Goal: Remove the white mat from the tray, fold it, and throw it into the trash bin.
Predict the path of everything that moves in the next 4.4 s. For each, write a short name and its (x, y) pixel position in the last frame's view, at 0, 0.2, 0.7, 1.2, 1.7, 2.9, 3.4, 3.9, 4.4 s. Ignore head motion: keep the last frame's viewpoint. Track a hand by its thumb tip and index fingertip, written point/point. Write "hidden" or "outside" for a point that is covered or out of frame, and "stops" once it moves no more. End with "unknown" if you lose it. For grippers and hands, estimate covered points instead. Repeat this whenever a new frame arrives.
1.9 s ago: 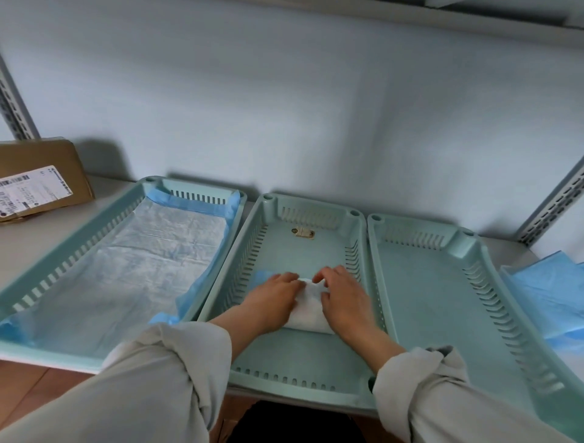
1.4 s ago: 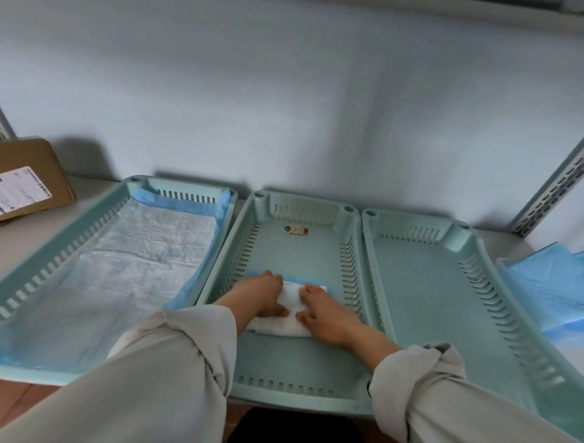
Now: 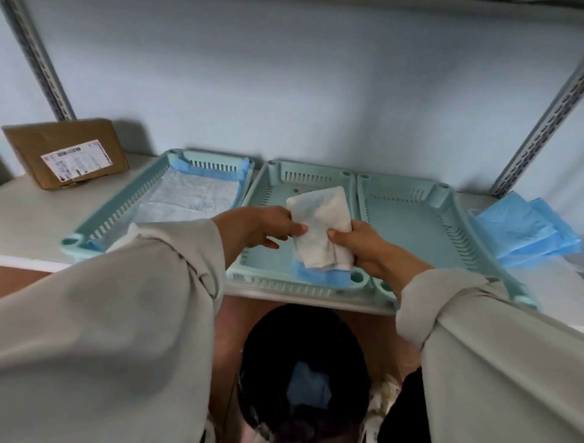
white mat with blue edges: (321, 233) (321, 263) (319, 326) (302, 365) (292, 387) (288, 378) (288, 378) hidden hidden
white mat with blue edges: (182, 199) (182, 199) (182, 199) (182, 199) (182, 199) (182, 199) (182, 199) (182, 199) (174, 210)
left hand: (307, 227)/(301, 229) (302, 268)/(303, 265) (294, 333)/(286, 340) (278, 336)/(278, 336) (285, 348)/(286, 349) (267, 252)/(276, 257) (224, 223)/(232, 212) (219, 237)/(214, 229) (219, 226)/(219, 235)
right hand: (326, 234)/(327, 232) (327, 263)/(325, 258) (325, 341)/(316, 325) (303, 361)/(303, 356) (300, 377)/(304, 376) (285, 268)/(285, 274) (277, 235)/(269, 239) (227, 225)/(221, 222) (224, 223)/(224, 216)

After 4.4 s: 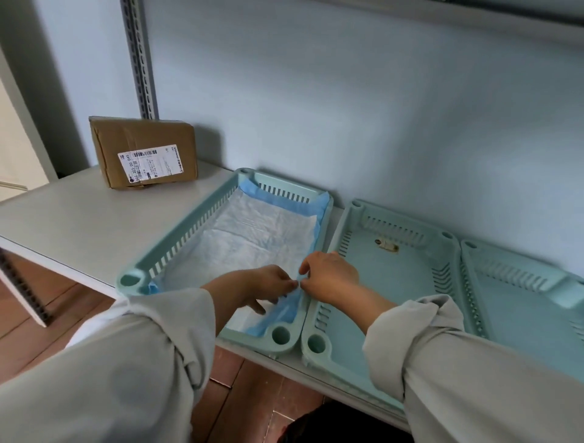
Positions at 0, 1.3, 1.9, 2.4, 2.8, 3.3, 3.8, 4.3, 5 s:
white mat with blue edges: (246, 248) (258, 265) (251, 270) (253, 271) (248, 269) (233, 267) (254, 249) (258, 248) (274, 162)
left hand: (296, 281)/(291, 288) (220, 252)/(211, 235) (237, 217)/(232, 226) (225, 212)/(209, 195) (237, 207)/(221, 189) (220, 186)/(227, 173) (208, 188)/(205, 189) (207, 201)/(212, 199) (198, 130)/(200, 121)
right hand: (301, 276)/(300, 264) (292, 256)/(291, 249) (280, 258)/(280, 242) (281, 262)/(280, 259) (267, 255)/(271, 252) (280, 244)/(284, 252) (337, 234)/(326, 238) (318, 234)/(319, 226) (341, 162)/(332, 142)

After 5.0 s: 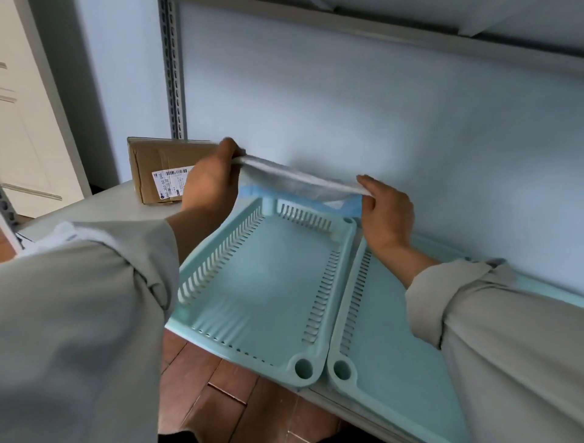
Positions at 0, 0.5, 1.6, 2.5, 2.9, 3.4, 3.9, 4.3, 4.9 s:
white mat with blue edges: (301, 187) (284, 289) (257, 290) (259, 284) (260, 288) (255, 279) (262, 290) (264, 294) (280, 277)
left hand: (236, 160)/(238, 151) (228, 281)/(245, 285) (232, 257)/(236, 267) (254, 348)/(272, 293) (245, 304)/(245, 306) (240, 254)/(233, 247) (257, 290)/(264, 266) (256, 296)/(259, 261) (299, 245)/(282, 257)
right hand: (369, 192)/(360, 171) (347, 280)/(338, 271) (241, 286)/(241, 283) (281, 339)/(272, 318) (276, 333)/(274, 312) (279, 271)/(284, 273) (278, 278)/(267, 254) (280, 280)/(281, 268) (304, 243)/(310, 241)

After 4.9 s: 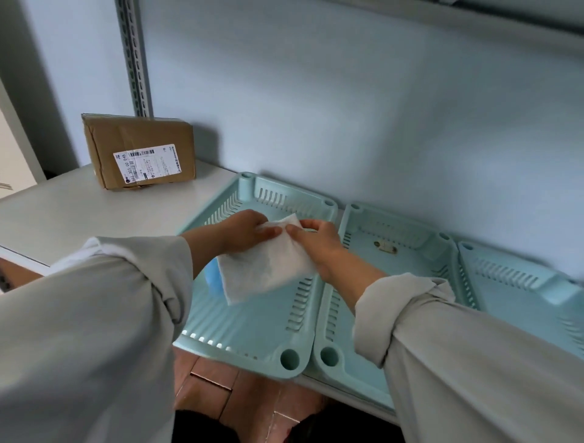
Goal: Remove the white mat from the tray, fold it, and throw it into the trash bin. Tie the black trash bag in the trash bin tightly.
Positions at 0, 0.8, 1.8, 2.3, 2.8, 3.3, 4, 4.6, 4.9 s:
white mat with blue edges: (263, 260) (442, 336) outside outside outside stops
black trash bag with red drawstring: (342, 427) (342, 427) (342, 427) (342, 427) (342, 427) outside outside outside outside
left hand: (282, 226)/(265, 239) (382, 286)/(376, 310) outside outside/(348, 436) outside/(351, 434) outside/(365, 433) outside/(365, 422) outside/(340, 426) (332, 442)/(332, 415)
right hand: (287, 223)/(293, 222) (419, 302)/(418, 288) outside outside outside outside outside outside outside

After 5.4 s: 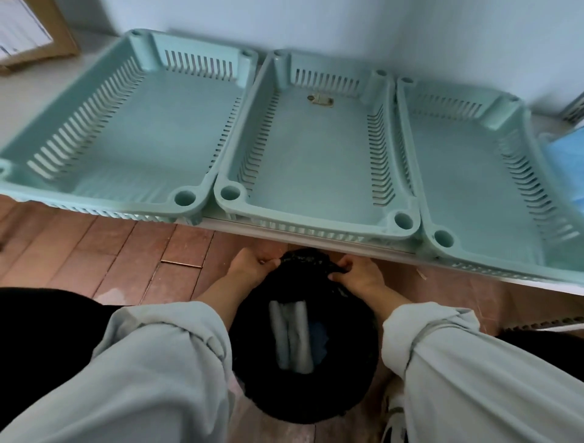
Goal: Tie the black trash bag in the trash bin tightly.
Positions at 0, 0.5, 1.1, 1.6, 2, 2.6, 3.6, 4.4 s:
black trash bag with red drawstring: (305, 336) (292, 347) (299, 350) (295, 344) (297, 343) (286, 347) (311, 356) (296, 387)
left hand: (278, 262)/(272, 263) (299, 273)/(268, 248) (289, 260)/(290, 256) (272, 267)/(274, 253) (259, 281)/(272, 261) (231, 294)/(231, 279) (230, 305)/(229, 290) (237, 386)/(218, 337)
right hand: (327, 273)/(334, 267) (297, 270)/(292, 262) (310, 275)/(300, 249) (308, 279)/(305, 254) (316, 290)/(303, 277) (279, 288)/(245, 257) (345, 311)/(362, 309) (359, 371)/(353, 357)

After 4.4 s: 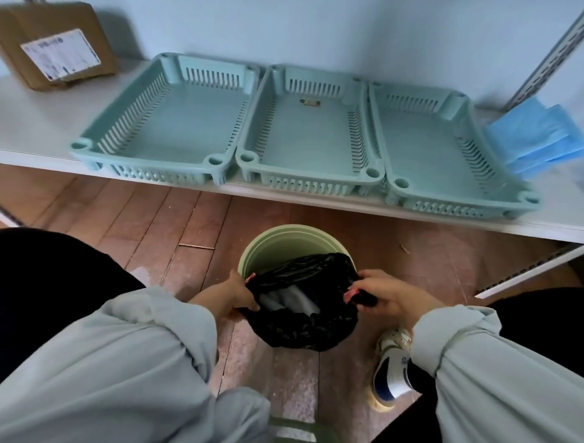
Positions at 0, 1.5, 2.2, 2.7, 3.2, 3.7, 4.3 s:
black trash bag with red drawstring: (301, 303) (290, 276) (291, 272) (284, 274) (278, 276) (282, 276) (286, 274)
left hand: (255, 307)/(237, 278) (306, 250)/(306, 221) (325, 251)/(324, 252) (241, 234)/(234, 226) (257, 241)/(256, 242) (269, 226)/(272, 227) (290, 216)/(297, 220)
right hand: (349, 291)/(344, 283) (308, 240)/(312, 231) (306, 223)/(307, 230) (281, 229)/(272, 209) (284, 220)/(270, 224) (271, 235)/(266, 214) (280, 210)/(278, 212)

